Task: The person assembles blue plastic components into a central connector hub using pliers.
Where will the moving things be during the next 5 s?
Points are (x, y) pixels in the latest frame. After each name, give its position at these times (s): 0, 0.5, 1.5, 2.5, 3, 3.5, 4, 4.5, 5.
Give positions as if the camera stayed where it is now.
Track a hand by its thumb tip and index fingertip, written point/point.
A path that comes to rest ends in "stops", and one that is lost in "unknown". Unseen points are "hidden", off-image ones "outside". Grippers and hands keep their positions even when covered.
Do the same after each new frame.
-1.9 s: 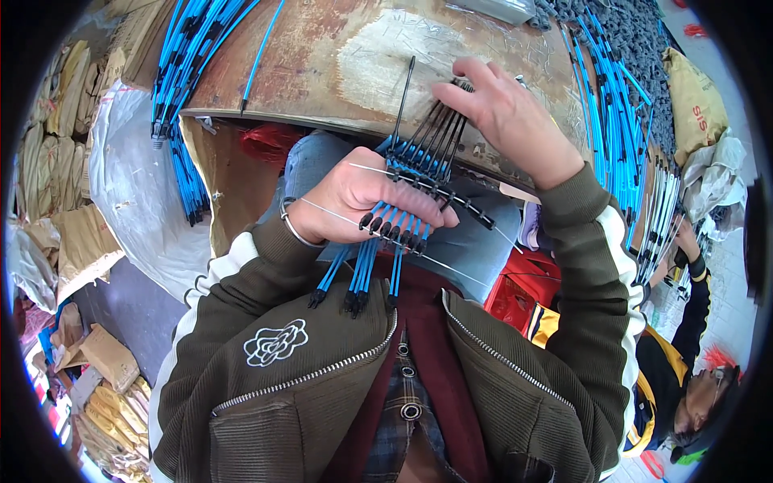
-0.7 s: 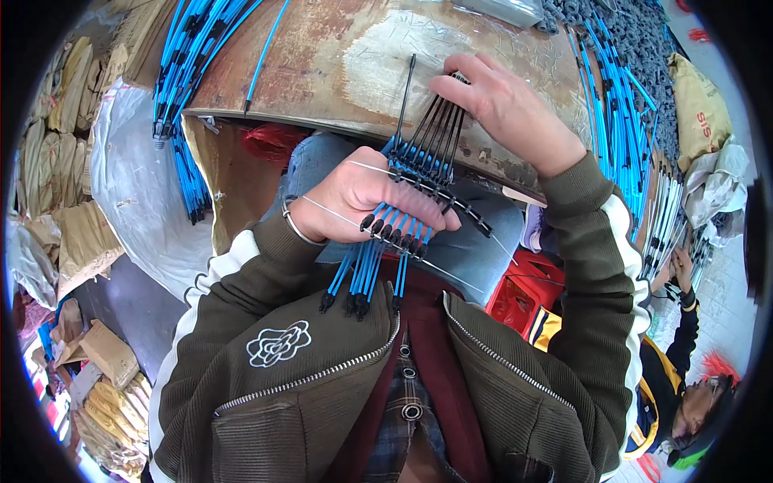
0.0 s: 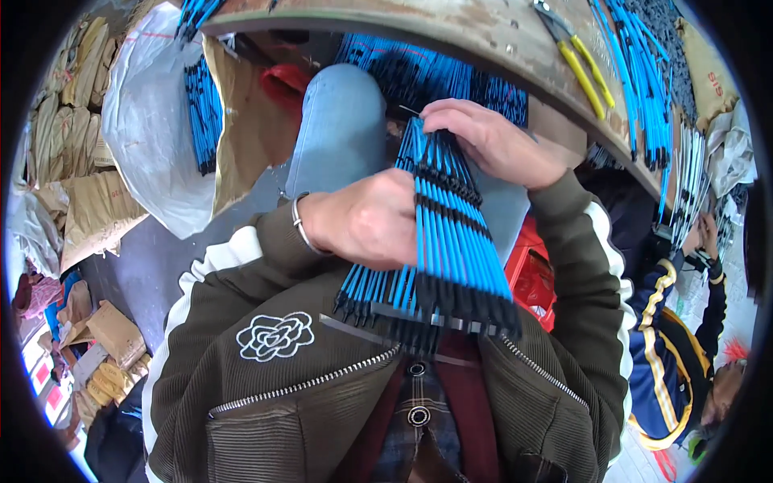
bundle of blue umbrella ribs: (441, 223) (438, 158) (436, 115) (449, 126) (463, 133) (451, 120) (451, 113) (454, 120) (433, 127)
gray slotted tubular hub: hidden hidden hidden hidden hidden hidden hidden (401, 18) (400, 56)
left hand: (431, 264)/(449, 260) (451, 191)/(465, 184) (418, 125)/(423, 79) (422, 93)/(428, 91) (418, 90)/(425, 66) outside outside (399, 24)/outside (382, 52)/(402, 22)
right hand: (457, 144)/(431, 128) (449, 179)/(424, 153) (418, 136)/(465, 98) (428, 129)/(455, 113) (437, 131)/(464, 118) (434, 122)/(462, 111) (429, 116)/(459, 103) (437, 125)/(460, 108) (419, 123)/(446, 108)

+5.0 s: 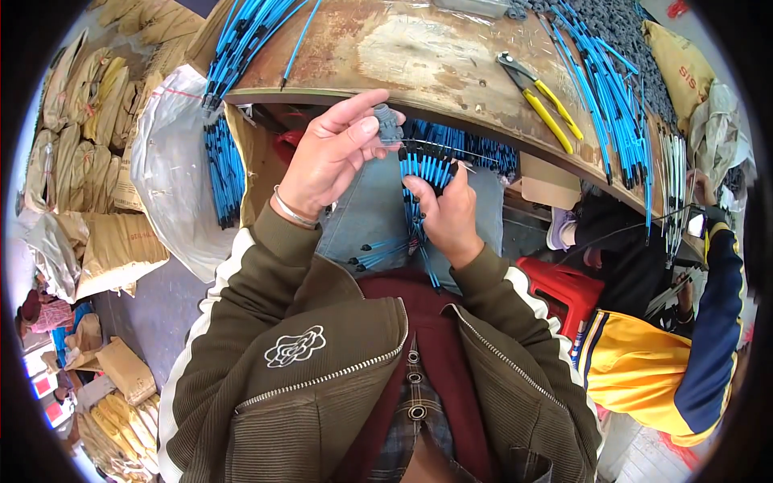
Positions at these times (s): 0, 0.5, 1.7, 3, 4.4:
bundle of blue umbrella ribs: (422, 181) (425, 179) (413, 173) (406, 189) (395, 170)
gray slotted tubular hub: (386, 124) (403, 124) (395, 125) (388, 150) (374, 120)
left hand: (372, 123)/(386, 94) (390, 122)/(406, 98) (394, 143)/(394, 106) (382, 169)/(397, 131) (377, 141)/(374, 105)
right hand: (410, 178)/(431, 163) (410, 175)/(434, 157) (403, 164)/(424, 145) (404, 172)/(404, 161) (400, 158)/(405, 149)

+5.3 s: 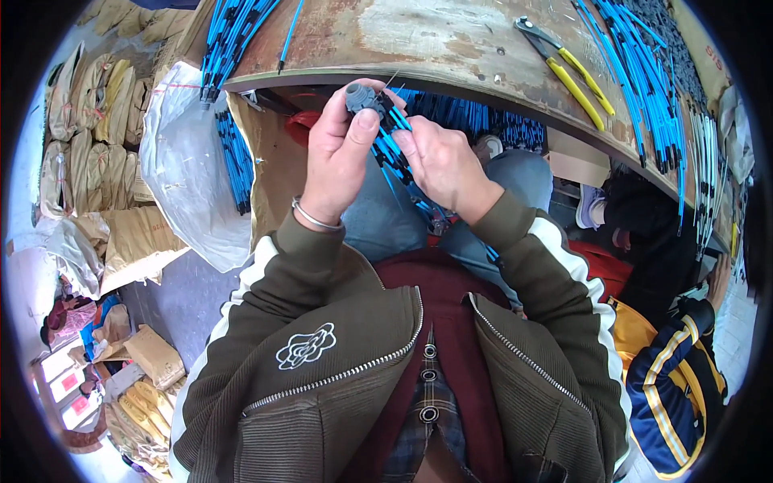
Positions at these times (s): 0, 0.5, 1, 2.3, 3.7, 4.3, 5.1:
bundle of blue umbrella ribs: (394, 155) (390, 172) (390, 181) (406, 198) (419, 224) (425, 229) (427, 231)
gray slotted tubular hub: (361, 100) (352, 110) (348, 134) (387, 135) (426, 170) (434, 191) (428, 178)
yellow-handled pliers: (563, 66) (563, 66) (563, 66) (582, 114) (513, 221) (503, 250) (516, 216)
left hand: (374, 113)/(381, 86) (386, 123)/(376, 100) (382, 155)/(378, 121) (428, 152)/(427, 121) (458, 227)/(466, 175) (458, 237)/(470, 194) (468, 211)/(465, 181)
right hand: (394, 142)/(400, 136) (391, 153)/(395, 134) (393, 160)/(391, 147) (548, 131)/(544, 77) (539, 287)/(526, 238) (538, 300)/(491, 264) (543, 260)/(523, 221)

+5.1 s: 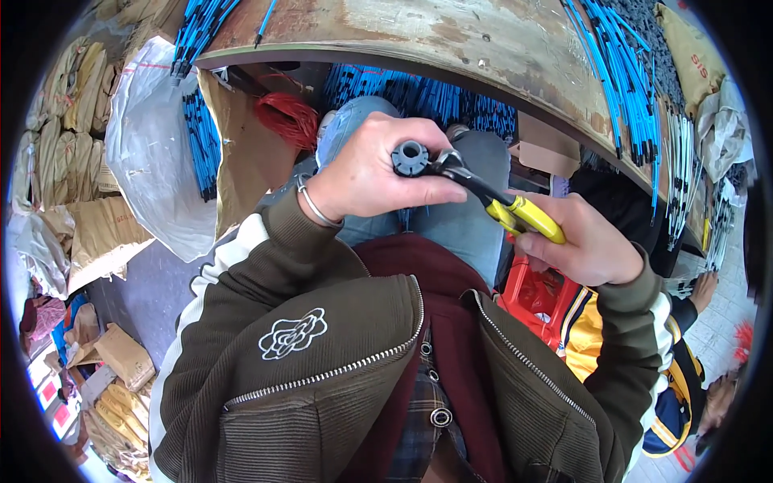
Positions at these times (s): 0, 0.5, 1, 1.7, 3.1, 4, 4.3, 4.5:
bundle of blue umbrella ribs: (407, 213) (412, 208) (409, 213) (408, 214) (411, 217) (409, 200) (376, 149) (316, 114)
gray slotted tubular hub: (409, 158) (408, 147) (417, 154) (415, 179) (424, 161) (404, 133) (316, 68) (170, 84)
yellow-handled pliers: (498, 200) (529, 202) (509, 180) (481, 240) (501, 204) (478, 200) (551, 62) (550, 77)
left hand: (450, 193)/(448, 162) (446, 180)/(457, 130) (445, 200)/(451, 158) (428, 233)/(454, 185) (449, 210)/(455, 171) (439, 174)/(445, 139) (367, 82)/(369, 60) (209, 59)/(228, 46)
right hand: (525, 245)/(505, 206) (493, 251)/(482, 194) (526, 179)/(503, 174) (501, 284)/(469, 225) (540, 237)/(518, 172) (505, 233)/(496, 189) (567, 101)/(575, 80) (482, 182)/(487, 144)

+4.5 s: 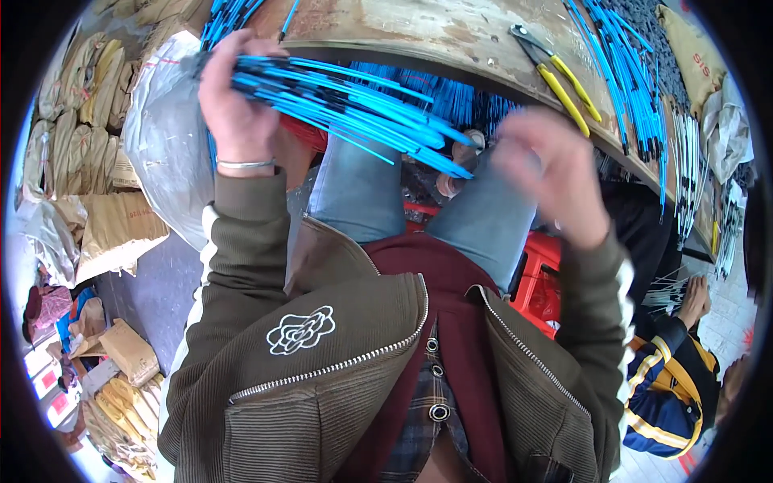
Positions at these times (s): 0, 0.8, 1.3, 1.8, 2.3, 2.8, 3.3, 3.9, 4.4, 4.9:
bundle of blue umbrella ribs: (338, 103) (473, 174) (432, 148) (451, 134) (467, 169) (441, 160) (448, 168) (460, 166) (454, 159) (447, 152)
left hand: (240, 45)/(257, 35) (459, 196)/(474, 154) (432, 160)/(428, 143) (452, 154)/(450, 149) (453, 194)/(466, 180) (427, 178)/(439, 165) (445, 176)/(448, 164) (428, 142)/(473, 86) outside outside
right hand: (495, 172)/(499, 137) (458, 189)/(477, 157) (479, 211)/(512, 108) (451, 190)/(458, 147) (447, 183)/(442, 158) (443, 186)/(447, 165) (445, 194)/(451, 189) (456, 192)/(474, 172) (450, 184)/(463, 165) (447, 180)/(460, 163)

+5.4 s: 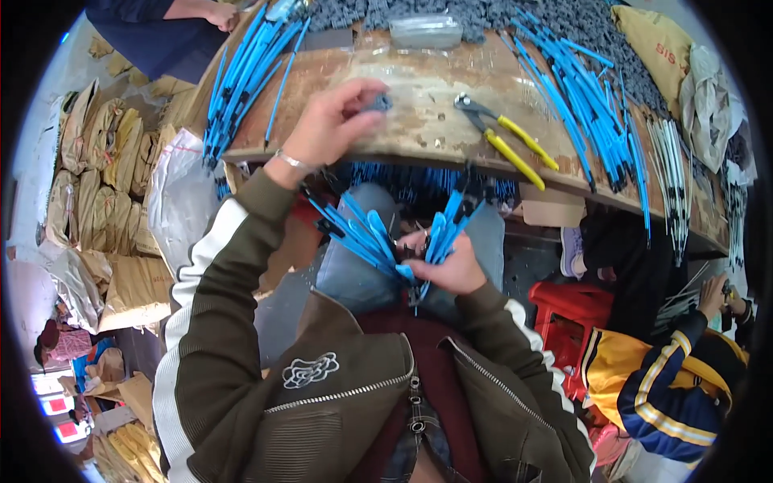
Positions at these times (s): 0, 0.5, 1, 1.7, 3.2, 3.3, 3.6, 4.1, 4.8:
bundle of blue umbrella ribs: (405, 248) (396, 256) (398, 261) (400, 248) (416, 278) (415, 278) (416, 274) (415, 263) (413, 280)
gray notched connector hub: (378, 104) (399, 233) (400, 237) (404, 227) (423, 257) (423, 257) (425, 252) (422, 243) (422, 262)
left hand: (378, 120)/(380, 97) (386, 236)/(399, 212) (390, 243)/(406, 217) (379, 236)/(402, 216) (418, 278)/(424, 240) (417, 276)/(423, 238) (419, 270)/(430, 224) (414, 261)/(420, 230) (414, 258)/(428, 218)
right hand: (406, 267)/(407, 246) (401, 270)/(415, 245) (404, 266)/(411, 240) (405, 254)/(414, 220) (432, 279)/(436, 252) (431, 277)/(436, 250) (428, 269)/(435, 232) (427, 257)/(439, 230) (424, 282)/(405, 241)

